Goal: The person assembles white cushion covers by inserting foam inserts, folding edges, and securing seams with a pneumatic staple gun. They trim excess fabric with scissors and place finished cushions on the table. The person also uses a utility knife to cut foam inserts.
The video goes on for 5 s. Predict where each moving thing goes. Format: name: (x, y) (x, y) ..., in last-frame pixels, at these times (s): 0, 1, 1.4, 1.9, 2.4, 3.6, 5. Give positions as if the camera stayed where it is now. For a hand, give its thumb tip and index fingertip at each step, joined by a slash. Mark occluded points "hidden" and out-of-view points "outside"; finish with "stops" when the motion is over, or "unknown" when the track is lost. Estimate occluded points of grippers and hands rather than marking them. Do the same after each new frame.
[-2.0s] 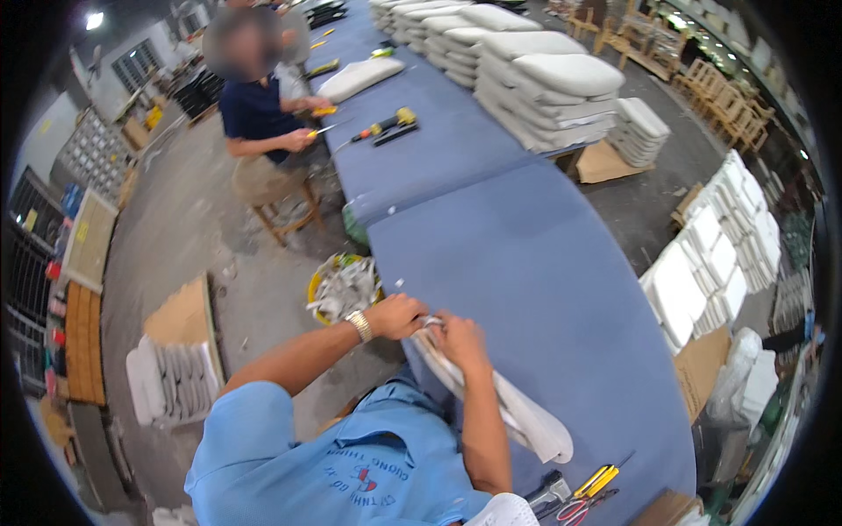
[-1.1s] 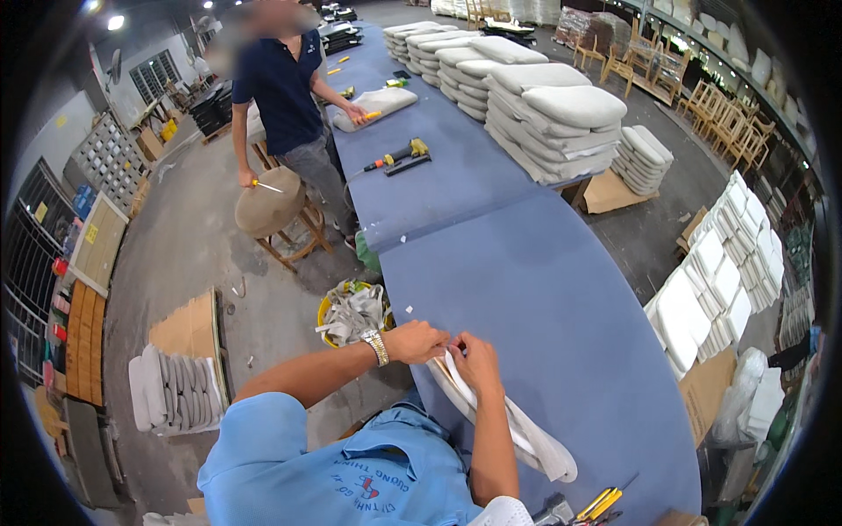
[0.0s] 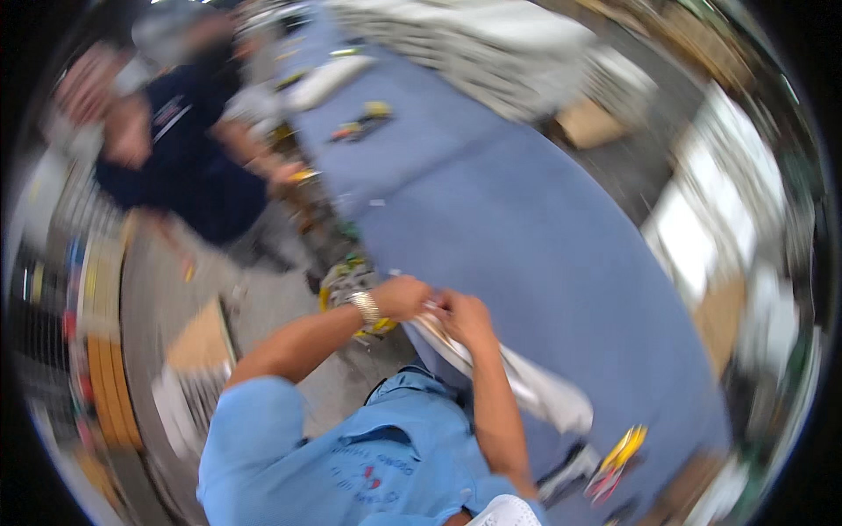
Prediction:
light gray covered cushion: (510, 376) (472, 338) (472, 337) (500, 362) (497, 374) (493, 360) (527, 351)
red-handled scissors: (604, 485) (622, 470) (621, 487) (617, 492) hidden (611, 488) (611, 488)
left hand: (425, 311)/(421, 302) (396, 287)/(390, 285) (397, 287)/(392, 285) (409, 309)/(405, 305) (407, 334)/(401, 329) (387, 319)/(398, 296) (444, 322)/(443, 313)
right hand: (433, 311)/(439, 307) (598, 473)/(610, 476) (605, 485)/(613, 488) (626, 448)/(629, 448) (632, 447)/(639, 446) (584, 405)/(575, 382) (602, 444)/(608, 448)

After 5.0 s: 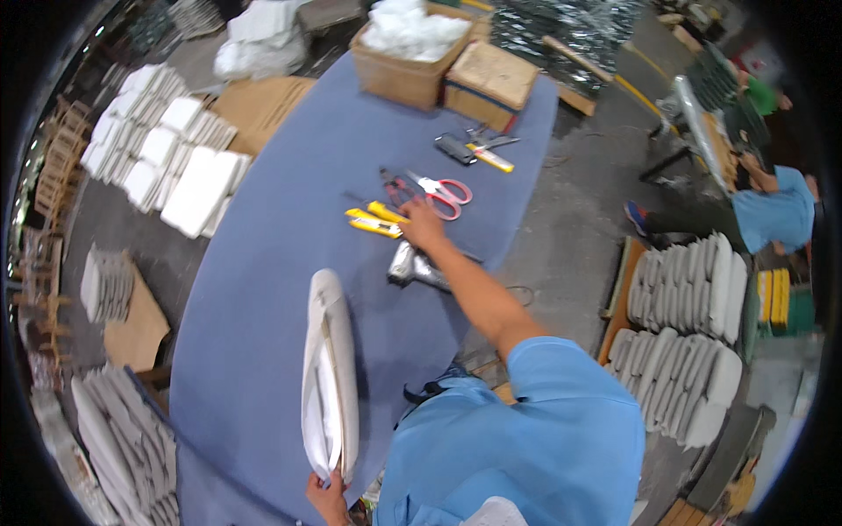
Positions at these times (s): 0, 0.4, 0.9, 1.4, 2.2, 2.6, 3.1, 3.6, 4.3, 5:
light gray covered cushion: (330, 376) (324, 375) (312, 368) (353, 386) (303, 483) (297, 488) (181, 470) (198, 423) stops
left hand: (337, 472)/(333, 470) (332, 464)/(326, 461) (325, 449)/(316, 440) (373, 444)/(373, 426) (326, 466)/(339, 445) (319, 469)/(316, 454) (257, 487)/(251, 480) (280, 465)/(271, 476) stops
right hand: (399, 226)/(403, 213) (350, 256)/(357, 230) (309, 382)/(324, 327) (342, 384)/(362, 333) (319, 437)/(319, 414) (350, 433)/(344, 412) (226, 440)/(220, 417) (229, 400)/(235, 386) (106, 422)/(94, 436) (98, 406)/(89, 423)

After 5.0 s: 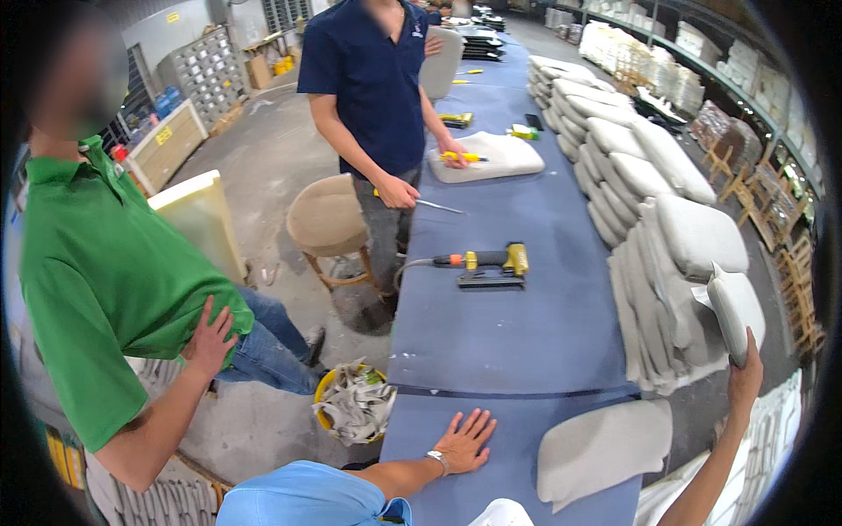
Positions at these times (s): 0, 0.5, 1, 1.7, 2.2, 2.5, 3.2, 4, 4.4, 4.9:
light gray covered cushion: (735, 313) outside outside hidden hidden hidden outside outside hidden hidden
left hand: (486, 450)/(493, 420) (491, 447)/(496, 418) outside unknown

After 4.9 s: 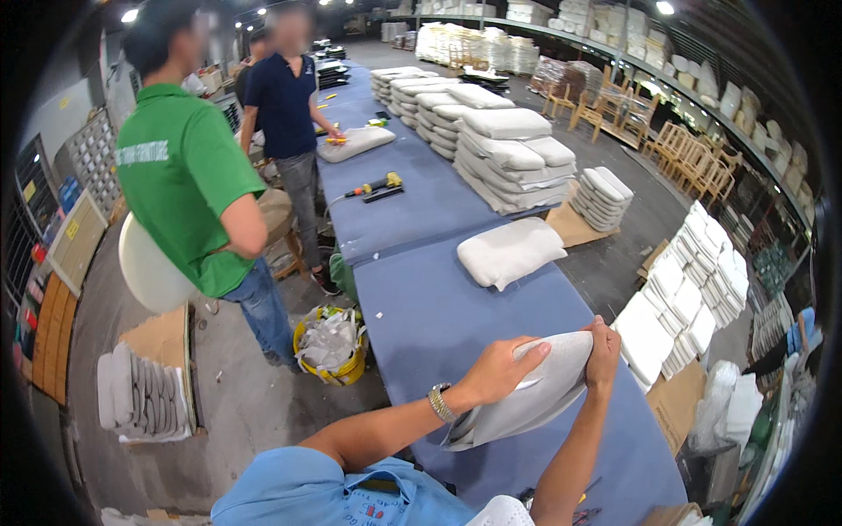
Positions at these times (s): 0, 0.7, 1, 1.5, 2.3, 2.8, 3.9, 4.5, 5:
light gray covered cushion: (524, 391) (546, 411) (546, 413) (522, 429) (491, 423) (493, 416) (501, 383) (510, 412) (519, 405)
left hand: (543, 351)/(543, 342) (613, 372)/(614, 339) (551, 412)/(562, 383) (537, 412)/(569, 380) (529, 349)/(551, 354) (544, 346)/(551, 350) (529, 340)/(536, 346) (574, 356)/(579, 369) (573, 363)/(580, 364)
right hand: (597, 318)/(577, 338) (634, 341)/(613, 341) (642, 355)/(619, 353) (639, 338)/(605, 340) (562, 364)/(569, 357) (559, 344)/(561, 344) (545, 348)/(539, 353) (573, 374)/(568, 376) (568, 384)/(564, 386)

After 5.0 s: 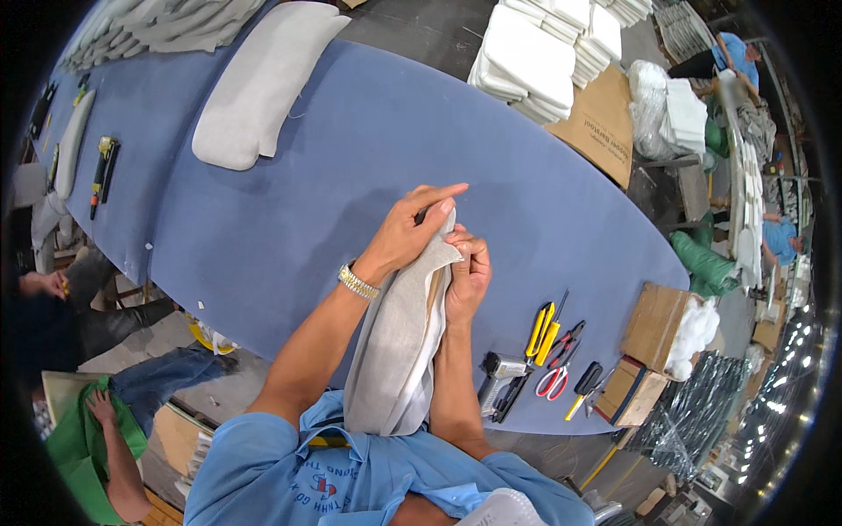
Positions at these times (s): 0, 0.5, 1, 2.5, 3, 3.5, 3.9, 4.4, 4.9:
light gray covered cushion: (401, 329) (427, 325) (425, 323) (421, 318) (420, 320) (421, 323) (387, 309) (431, 433) (377, 447)
silver pneumatic staple gun: (501, 384) (501, 384) (503, 383) (508, 261) (502, 257) (503, 268) (463, 345) (464, 361) (464, 361)
left hand: (449, 205)/(462, 190) (447, 223)/(457, 186) (462, 243)/(470, 192) (477, 191)/(468, 220) (480, 191)/(456, 219) (463, 169)/(464, 195) (429, 198)/(404, 175) (396, 455)/(373, 427) (426, 465)/(375, 402)
right hand: (458, 246)/(452, 249) (490, 368)/(511, 356) (497, 385)/(532, 364) (504, 288)/(488, 220) (499, 282)/(485, 216) (499, 285)/(500, 232) (457, 343)/(479, 321) (596, 433)/(619, 380) (462, 417)/(424, 359)

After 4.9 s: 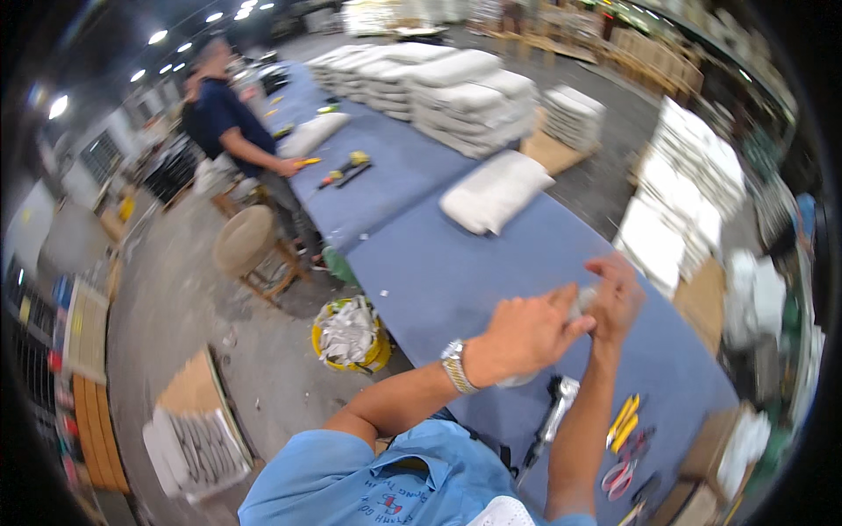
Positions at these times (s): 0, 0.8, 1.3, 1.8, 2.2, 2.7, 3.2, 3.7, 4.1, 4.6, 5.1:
light gray covered cushion: (546, 335) (466, 309) (457, 283) (510, 319) (502, 300) (509, 312) (527, 347) (532, 351) (535, 360) (538, 365) (542, 366)
left hand: (584, 323)/(566, 286) (424, 281)/(431, 256) (394, 246)/(398, 245) (457, 343)/(462, 357) (496, 310)/(521, 280) (497, 294)/(519, 292) (565, 298)/(556, 309) (606, 321)/(617, 311) (605, 330)/(614, 323) (611, 328)/(614, 324) (606, 336)/(618, 331)
right hand: (611, 257)/(593, 264) (556, 332)/(545, 333) (540, 343)/(534, 334) (583, 286)/(608, 263) (533, 293)/(578, 255) (524, 303)/(550, 315) (608, 309)/(603, 315) (618, 319)/(609, 322) (610, 340)/(597, 341) (618, 343)/(609, 346) (624, 341)/(617, 344)

